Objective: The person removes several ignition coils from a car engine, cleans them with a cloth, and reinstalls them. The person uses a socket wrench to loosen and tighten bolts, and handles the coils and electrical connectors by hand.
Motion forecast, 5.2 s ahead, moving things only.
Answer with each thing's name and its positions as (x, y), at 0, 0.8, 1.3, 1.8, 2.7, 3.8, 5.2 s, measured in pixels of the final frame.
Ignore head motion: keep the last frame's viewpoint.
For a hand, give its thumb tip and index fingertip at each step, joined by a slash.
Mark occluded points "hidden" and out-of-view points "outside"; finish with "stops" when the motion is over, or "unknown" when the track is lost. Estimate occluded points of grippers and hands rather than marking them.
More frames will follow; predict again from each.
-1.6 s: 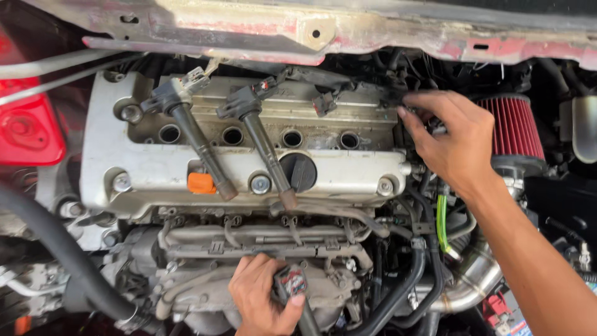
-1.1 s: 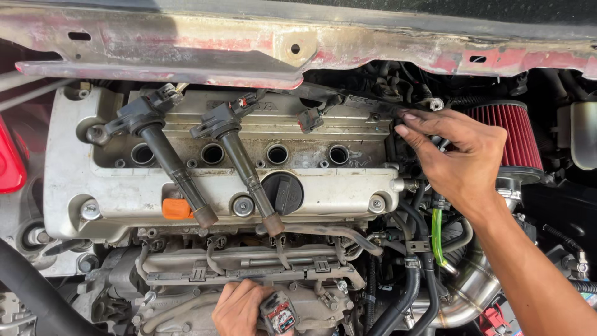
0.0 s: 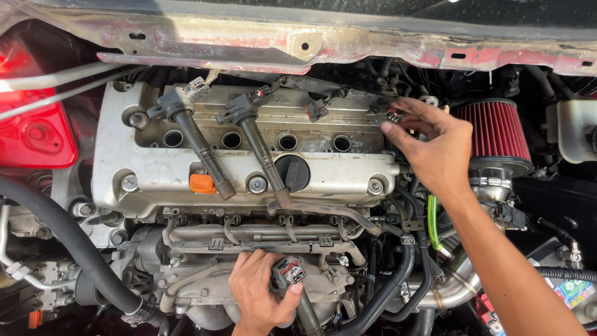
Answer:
ignition coil with blue-grey head: (299, 297) (308, 293) (304, 305) outside outside outside outside
black coil wiring connector with red insert: (395, 116) (384, 113) (377, 116) hidden hidden hidden hidden
left hand: (303, 280)/(281, 261) (306, 264)/(282, 249) (301, 280)/(286, 253) outside outside outside outside
right hand: (386, 127)/(398, 100) (379, 117)/(393, 94) (341, 265)/(340, 246) outside outside outside outside

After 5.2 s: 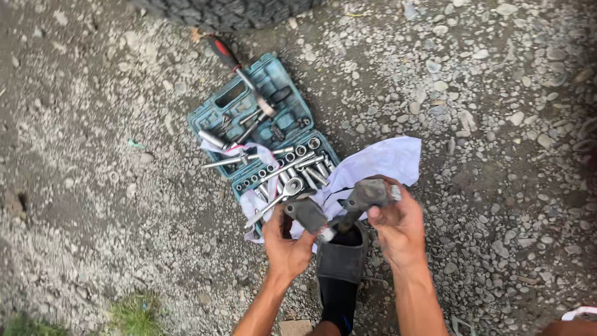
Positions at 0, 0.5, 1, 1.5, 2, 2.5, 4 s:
ignition coil with blue-grey head: (362, 202) (374, 212) (377, 215) (377, 220) (385, 211) (405, 197) hidden
ignition coil with dark grey head: (308, 217) (317, 230) (319, 231) (320, 227) (317, 209) (328, 184) hidden
left hand: (319, 222)/(307, 207) (326, 225)/(304, 221) (328, 225)/(307, 222) (333, 225)/(308, 220) (341, 218)/(313, 201) (342, 199)/(326, 161) unknown
right hand: (368, 209)/(374, 179) (369, 227)/(378, 193) (370, 231)/(377, 195) (370, 238)/(378, 201) (380, 230)/(390, 195) (400, 208)/(407, 178) unknown

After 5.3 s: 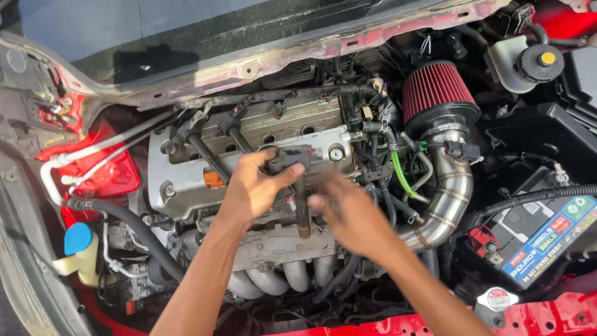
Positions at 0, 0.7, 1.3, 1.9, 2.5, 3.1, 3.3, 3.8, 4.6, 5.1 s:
ignition coil with blue-grey head: (298, 185) (290, 137) (292, 136) (283, 147) (283, 127) (283, 127) (283, 128) (282, 129) (273, 137) (272, 139)
ignition coil with dark grey head: hidden (269, 134) (263, 133) (252, 140) (266, 125) (264, 122) (263, 122) (257, 126) (247, 128) (247, 129)
black coil wiring connector with red insert: (327, 93) (323, 92) (325, 94) (325, 95) (320, 95) (317, 96) (314, 97) (314, 98) (315, 105) (316, 105)
left hand: (303, 168)/(298, 163) (290, 104)/(291, 110) (286, 100)/(290, 110) (293, 110)/(304, 106) (287, 96)/(289, 92) (287, 94)/(288, 103) (287, 94)/(286, 102) (286, 96)/(284, 103) (279, 106)/(285, 101) (278, 106)/(283, 102)
right hand: (313, 201)/(315, 186) (336, 102)/(324, 88) (332, 103)/(326, 89) (336, 105)/(324, 89) (336, 106)/(327, 94) (322, 104)/(322, 96) (317, 103)/(323, 97) (322, 110)/(322, 96) (320, 120)/(323, 101) (320, 128)/(325, 102)

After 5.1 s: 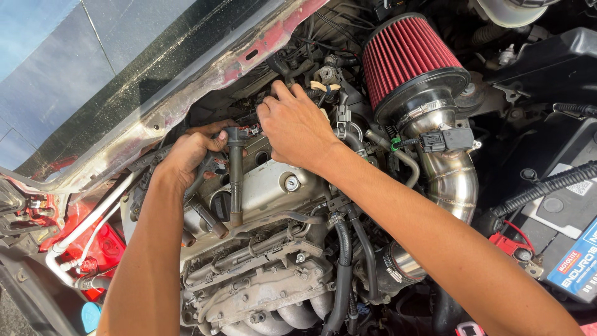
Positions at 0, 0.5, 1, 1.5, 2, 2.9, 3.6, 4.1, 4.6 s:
ignition coil with blue-grey head: (236, 171) (240, 169) (242, 168) (240, 169) (240, 167) (249, 289) (263, 317) (270, 281) (264, 286)
ignition coil with dark grey head: (204, 171) (212, 173) (215, 171) (211, 172) (213, 170) (231, 292) outside outside outside
black coil wiring connector with red insert: (257, 129) (257, 127) (258, 126) (257, 126) (257, 124) (254, 117) stops
left hand: (228, 135)/(236, 125) (229, 131)/(233, 125) (232, 131)/(235, 125) (230, 133)/(236, 125) (231, 130)/(234, 124) (229, 249)/(238, 231) (230, 323)/(234, 291) outside (204, 317)/(225, 289)
right hand: (277, 147)/(272, 118) (273, 126)/(271, 117) (268, 132)/(270, 118) (274, 134)/(271, 118) (269, 130)/(268, 116) (281, 122)/(271, 96) (284, 325)/(292, 324) (287, 283)/(278, 265) (283, 275)/(272, 252)

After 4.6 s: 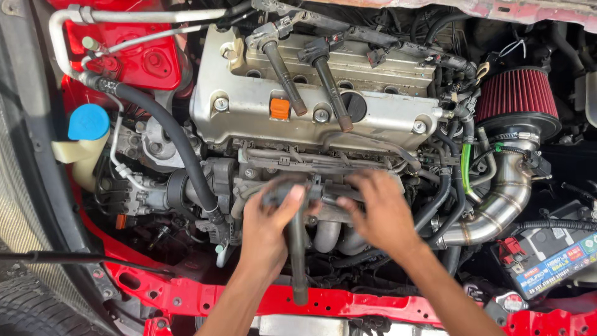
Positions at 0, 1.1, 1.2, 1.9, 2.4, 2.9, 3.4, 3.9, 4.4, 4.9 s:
ignition coil with dark grey head: (296, 233) (358, 51) (356, 52) (358, 62) (296, 131) (244, 124) (244, 121) (249, 121) (262, 100) (269, 92)
black coil wiring connector with red insert: (435, 59) (435, 59) (435, 59) (435, 59) (435, 59) (435, 59) (435, 59) (435, 59) (416, 57) (399, 56)
black coil wiring connector with red insert: (376, 57) (383, 56) (384, 58) (385, 61) (378, 56) (377, 61) (377, 57) (384, 60) (394, 57) hidden
left hand: (296, 192)/(297, 182) (377, 51)/(363, 29) (377, 58)/(364, 34) (373, 65)/(373, 53) (311, 84)/(310, 86) (224, 70)/(251, 74) (235, 69)/(252, 81) (252, 68)/(258, 78) (263, 68)/(264, 76) (270, 66)/(267, 76)
right hand: (343, 199)/(352, 175) (384, 77)/(390, 49) (386, 78)/(391, 50) (382, 80)/(390, 53) (372, 63)/(388, 49) (380, 76)/(377, 50) (373, 65)/(380, 47) (380, 66)/(383, 49) (396, 61)/(397, 49) (403, 55)/(401, 48)

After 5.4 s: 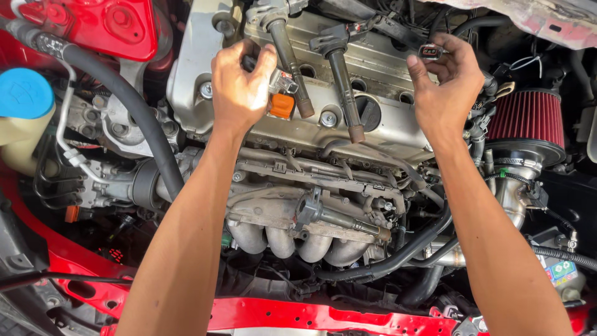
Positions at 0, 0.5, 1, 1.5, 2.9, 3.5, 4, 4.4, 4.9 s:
black coil wiring connector with red insert: (430, 52) (427, 61) (419, 68) (423, 65) (429, 51) (429, 53) (438, 51) stops
left hand: (272, 46)/(263, 57) (273, 48)/(270, 61) (272, 48)/(269, 60) (274, 48)/(270, 61) (278, 47)/(277, 63) (279, 44)/(274, 57) (279, 45)/(273, 58) (277, 47)/(274, 61) (278, 47)/(276, 64)
right hand: (411, 59)/(434, 39) (416, 69)/(431, 54) (414, 66)/(426, 59) (424, 62)/(424, 55) (432, 58)/(428, 49) (435, 59)/(426, 49) (453, 58)/(435, 44) (459, 61)/(436, 46) (444, 59)/(436, 46)

